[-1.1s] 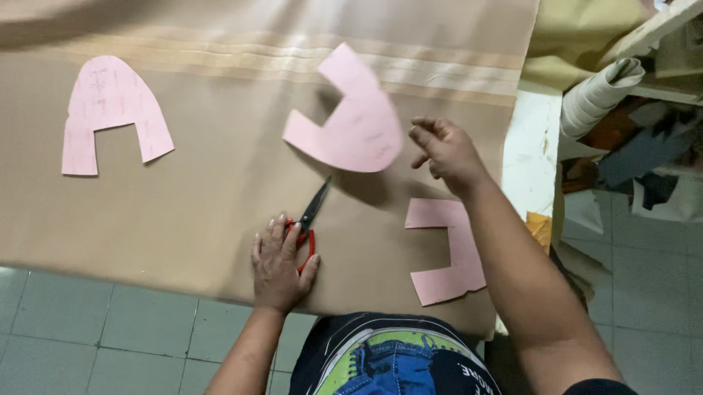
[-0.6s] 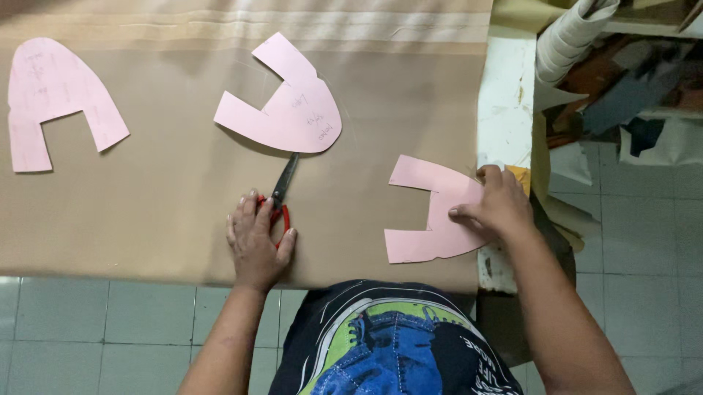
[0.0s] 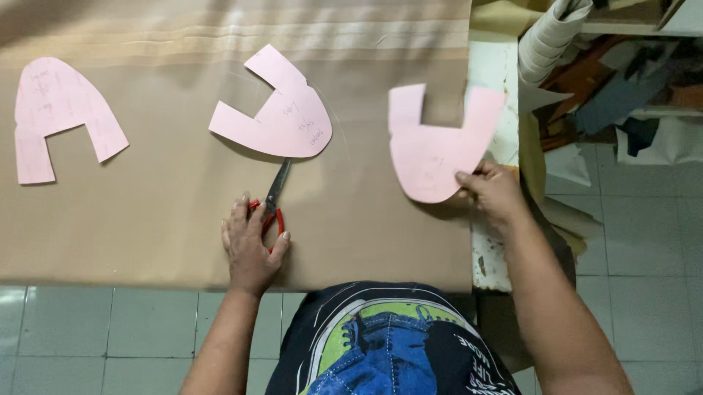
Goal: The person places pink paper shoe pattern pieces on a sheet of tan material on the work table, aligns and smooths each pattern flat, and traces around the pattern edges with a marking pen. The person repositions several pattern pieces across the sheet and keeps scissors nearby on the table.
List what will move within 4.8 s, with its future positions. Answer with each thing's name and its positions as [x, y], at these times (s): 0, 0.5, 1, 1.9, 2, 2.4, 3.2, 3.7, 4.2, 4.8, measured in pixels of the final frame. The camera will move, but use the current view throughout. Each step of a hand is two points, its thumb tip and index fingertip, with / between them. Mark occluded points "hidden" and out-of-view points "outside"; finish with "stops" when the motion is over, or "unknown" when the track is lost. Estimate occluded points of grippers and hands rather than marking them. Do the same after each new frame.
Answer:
pink paper shoe pattern: [438, 147] [398, 143] [394, 144] [393, 144] [393, 145] [393, 145] [393, 145] [392, 145] [393, 143] [384, 140]
left hand: [286, 236]/[262, 204] [346, 200]/[340, 173] [365, 183]/[350, 153] [364, 182]/[351, 155] [363, 183]/[350, 156] [363, 183]/[351, 156] [364, 183]/[351, 156] [364, 183]/[350, 155] [366, 184]/[356, 155] [396, 189]/[388, 166]
right hand: [458, 175]/[459, 170] [422, 164]/[433, 166] [428, 166]/[441, 130] [425, 177]/[438, 136] [425, 177]/[437, 136] [426, 179]/[438, 138] [425, 178]/[439, 137] [424, 177]/[439, 137] [423, 177]/[439, 138] [390, 130]/[392, 131]

